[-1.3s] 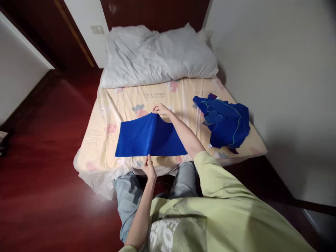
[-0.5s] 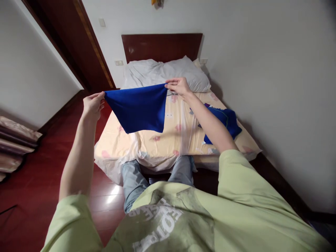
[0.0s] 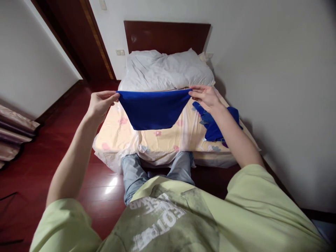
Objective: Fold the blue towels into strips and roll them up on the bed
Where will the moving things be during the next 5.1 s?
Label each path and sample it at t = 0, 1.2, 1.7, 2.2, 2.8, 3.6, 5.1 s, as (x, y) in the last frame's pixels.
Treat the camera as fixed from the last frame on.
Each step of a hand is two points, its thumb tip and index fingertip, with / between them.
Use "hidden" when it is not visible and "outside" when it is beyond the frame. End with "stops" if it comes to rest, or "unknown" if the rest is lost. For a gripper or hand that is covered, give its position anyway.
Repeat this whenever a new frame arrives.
blue towel with pale trim: (154, 109) (156, 110) (157, 128) stops
left hand: (121, 93)/(118, 94) (137, 120)/(136, 122) (141, 140)/(141, 143) (141, 139)/(140, 138) (146, 140)/(147, 138) (174, 143)/(174, 144) (152, 127)/(150, 122)
right hand: (187, 93)/(190, 89) (175, 121)/(177, 120) (171, 140)/(173, 140) (171, 137)/(173, 136) (169, 118)/(168, 117) unknown

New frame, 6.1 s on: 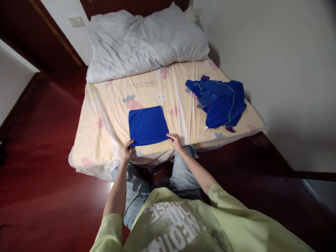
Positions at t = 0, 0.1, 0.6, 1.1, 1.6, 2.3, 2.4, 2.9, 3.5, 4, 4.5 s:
left hand: (131, 147)/(135, 140) (131, 146)/(135, 140) (131, 142)/(132, 142) (132, 143)/(132, 145) (133, 143)/(133, 146) (133, 143)/(132, 144) (134, 144)/(133, 144) (138, 145)/(138, 141) (135, 144)/(136, 140) (131, 142)/(131, 143) (131, 144)/(130, 143)
right hand: (171, 139)/(164, 135) (170, 138)/(164, 134) (171, 134)/(171, 136) (171, 132)/(171, 134) (171, 132)/(171, 134) (171, 132)/(171, 134) (171, 132)/(171, 133) (171, 135)/(167, 132) (172, 137)/(168, 131) (171, 134)/(170, 134) (170, 133)/(170, 133)

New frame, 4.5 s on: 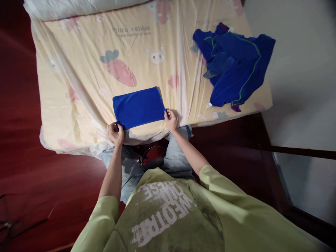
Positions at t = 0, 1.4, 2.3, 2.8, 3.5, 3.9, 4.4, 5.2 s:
blue towel with pale trim: (139, 108) (140, 109) (139, 115) (139, 115) (139, 118) (138, 119) (139, 119) (129, 113)
left hand: (118, 124)/(116, 123) (118, 126)/(117, 123) (118, 128)/(120, 127) (123, 131)/(121, 124) (115, 127)/(115, 126) (115, 126)/(113, 124) (116, 127)/(117, 125) (106, 133)/(111, 126)
right hand: (165, 112)/(165, 112) (166, 115)/(165, 112) (164, 115)/(160, 114) (165, 120)/(160, 114) (163, 114)/(164, 111) (161, 112)/(163, 112) (162, 115)/(160, 114) (151, 103)/(147, 102)

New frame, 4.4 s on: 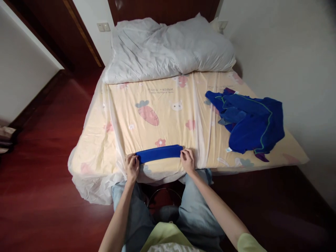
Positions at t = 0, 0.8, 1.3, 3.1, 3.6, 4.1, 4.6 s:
blue towel with pale trim: (159, 153) (149, 147) (83, 145) (86, 147) stops
blue towel with green trim: (259, 122) (259, 122) (259, 122) (245, 118) (269, 101) (244, 119) (205, 168)
left hand: (137, 158)/(138, 156) (127, 162)/(133, 156) (86, 169)/(89, 162) unknown
right hand: (181, 152)/(179, 151) (172, 140)/(169, 139) (92, 123)/(92, 125) (256, 147)/(254, 143) outside unknown

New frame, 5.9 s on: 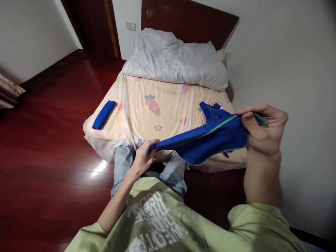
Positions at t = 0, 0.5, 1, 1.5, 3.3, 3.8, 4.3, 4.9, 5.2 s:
blue towel with green trim: (205, 141) (208, 152) (227, 147) (171, 134) (165, 94) (155, 124) (154, 125) stops
left hand: (155, 147)/(159, 142) (180, 155)/(184, 149) (156, 159)/(162, 157) unknown
right hand: (237, 113)/(235, 113) (228, 124)/(226, 123) unknown

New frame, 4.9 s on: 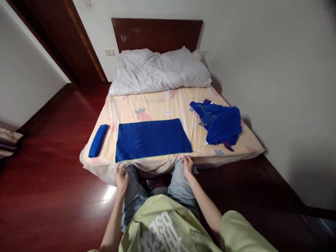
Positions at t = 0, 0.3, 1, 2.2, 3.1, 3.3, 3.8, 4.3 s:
blue towel with green trim: (152, 139) (152, 139) (152, 139) (155, 139) (156, 117) (148, 120) (149, 140) (150, 142)
left hand: (126, 170)/(126, 165) (134, 179)/(137, 176) (146, 126)/(148, 126) (149, 118)/(150, 118) (120, 93)/(117, 94) (103, 95)/(98, 96) (99, 129)/(97, 126) (108, 135)/(105, 132)
right hand: (184, 155)/(183, 156) (158, 160)/(159, 160) (155, 152)/(155, 155) (157, 154)/(157, 156) (198, 113)/(199, 119) (200, 103)/(200, 112) (196, 112)/(197, 122) (195, 118)/(198, 124)

